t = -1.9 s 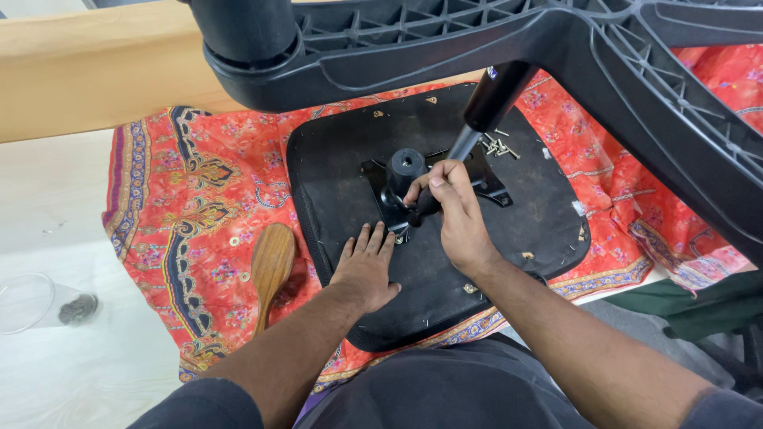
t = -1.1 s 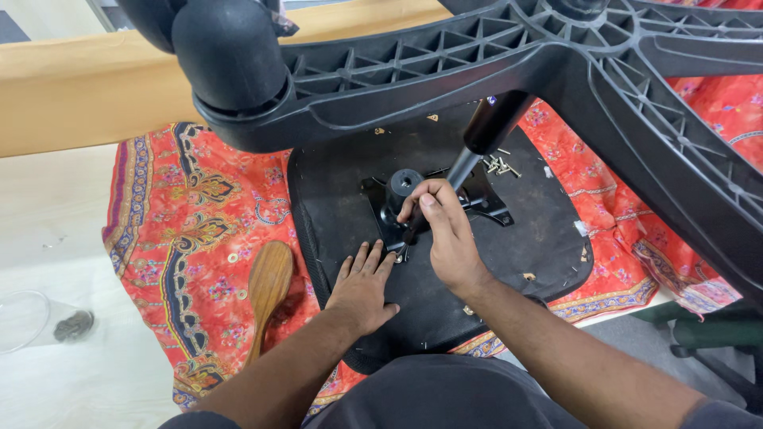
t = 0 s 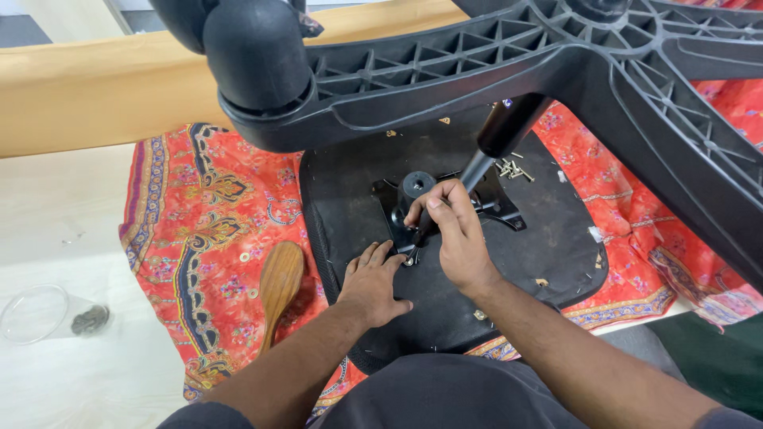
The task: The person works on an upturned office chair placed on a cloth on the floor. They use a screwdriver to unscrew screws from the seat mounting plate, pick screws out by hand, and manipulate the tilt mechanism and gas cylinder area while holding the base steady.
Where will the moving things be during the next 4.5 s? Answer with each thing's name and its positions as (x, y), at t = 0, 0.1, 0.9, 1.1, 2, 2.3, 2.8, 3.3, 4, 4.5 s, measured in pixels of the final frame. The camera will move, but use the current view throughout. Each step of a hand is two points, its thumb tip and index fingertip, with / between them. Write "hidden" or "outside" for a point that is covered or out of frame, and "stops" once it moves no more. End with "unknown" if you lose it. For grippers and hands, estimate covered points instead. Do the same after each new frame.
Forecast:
black-handled screwdriver: (424, 226) (425, 224) (423, 229) (421, 231) (412, 237) (419, 230) (418, 229) (424, 227) (426, 226) (419, 225)
left hand: (409, 309)/(402, 256) (407, 311)/(401, 256) (408, 309)/(401, 255) (409, 307)/(401, 255) (413, 272)/(400, 255) (411, 258)/(402, 262) stops
right hand: (435, 200)/(428, 205) (437, 199)/(428, 205) (431, 199)/(418, 216) (420, 206)/(414, 227) (409, 212)/(402, 228) (426, 205)/(407, 217) (428, 207)/(414, 216) (438, 201)/(425, 208) (441, 200)/(423, 212) (432, 199)/(414, 203)

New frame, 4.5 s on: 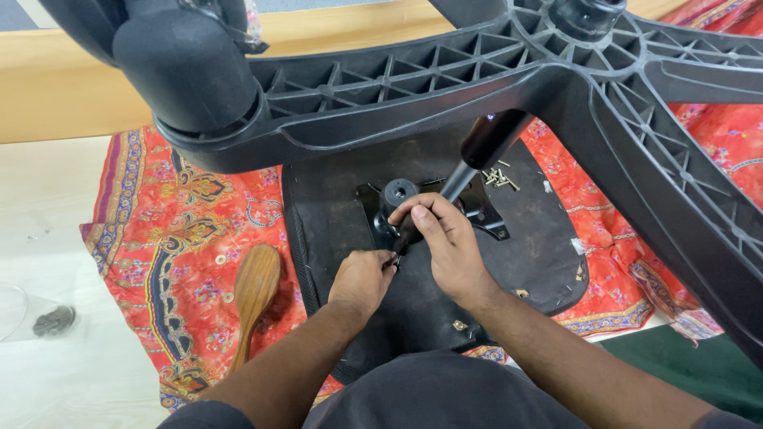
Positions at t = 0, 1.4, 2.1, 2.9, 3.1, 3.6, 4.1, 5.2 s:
right hand: (420, 210)/(401, 213) (408, 199)/(398, 221) (408, 197)/(394, 219) (411, 197)/(399, 207) (405, 201)/(395, 212) (409, 202)/(394, 219) (405, 196)/(386, 219) (401, 200)/(390, 214)

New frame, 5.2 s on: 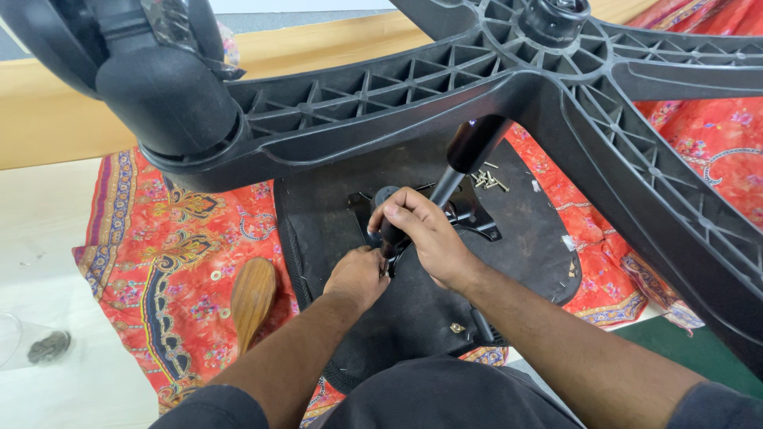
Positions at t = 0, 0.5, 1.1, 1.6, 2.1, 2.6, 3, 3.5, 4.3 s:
right hand: (390, 205)/(379, 219) (393, 214)/(385, 236) (391, 204)/(381, 223) (394, 208)/(388, 217) (405, 205)/(390, 220) (400, 213)/(384, 220) (411, 210)/(398, 221) (398, 210)/(382, 221) (403, 210)/(384, 219)

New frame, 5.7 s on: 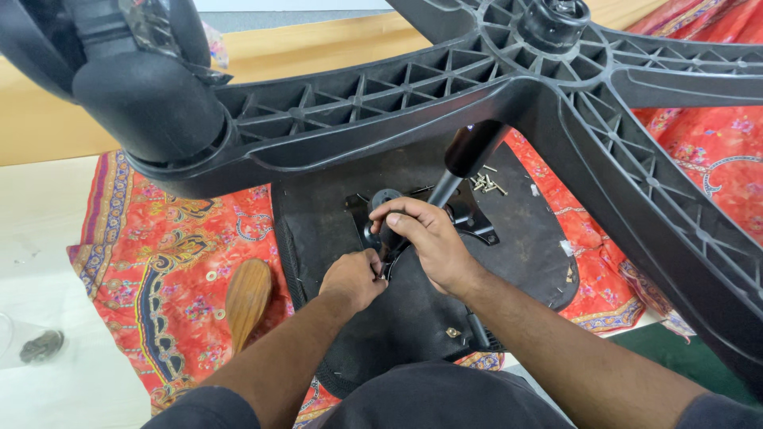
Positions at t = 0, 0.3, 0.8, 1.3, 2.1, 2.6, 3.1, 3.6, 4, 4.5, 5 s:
right hand: (393, 221)/(376, 218) (398, 217)/(382, 218) (404, 206)/(392, 215) (409, 201)/(388, 210) (409, 203)/(395, 201) (412, 201)/(393, 202) (399, 207)/(382, 210) (400, 206)/(390, 209) (388, 213)/(378, 202) (395, 210)/(377, 203) (406, 204)/(392, 204)

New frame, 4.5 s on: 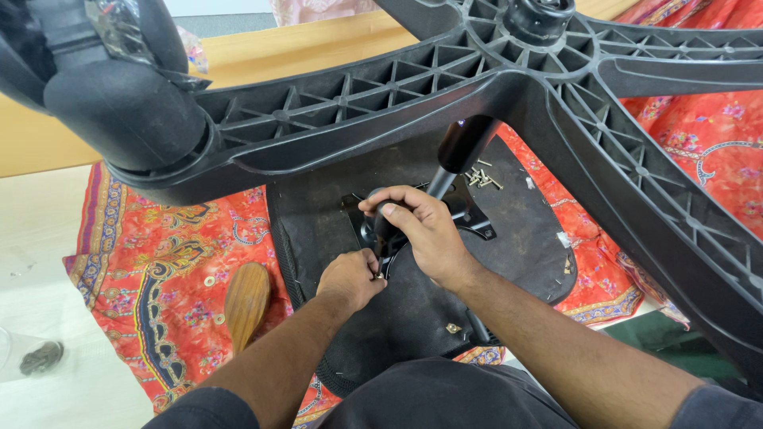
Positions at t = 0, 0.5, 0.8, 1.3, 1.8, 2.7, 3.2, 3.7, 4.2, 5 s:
right hand: (389, 208)/(371, 201) (400, 201)/(386, 202) (393, 204)/(380, 204) (398, 207)/(388, 205) (399, 210)/(381, 213) (391, 199)/(379, 204) (391, 212)/(371, 203) (386, 211)/(373, 212) (393, 205)/(383, 207) (402, 202)/(374, 206)

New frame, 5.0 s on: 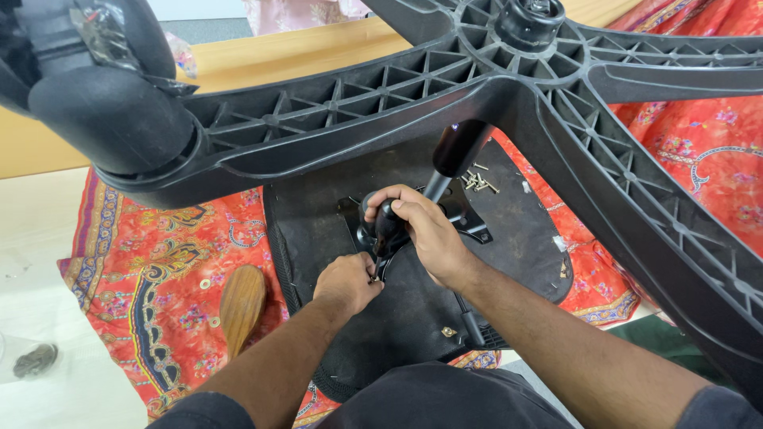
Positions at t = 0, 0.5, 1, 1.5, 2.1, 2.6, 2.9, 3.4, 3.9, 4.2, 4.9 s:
right hand: (397, 204)/(369, 208) (382, 212)/(369, 208) (386, 203)/(376, 208) (387, 204)/(367, 201) (390, 201)/(383, 217) (392, 195)/(375, 211) (382, 203)/(374, 213) (388, 199)/(377, 207) stops

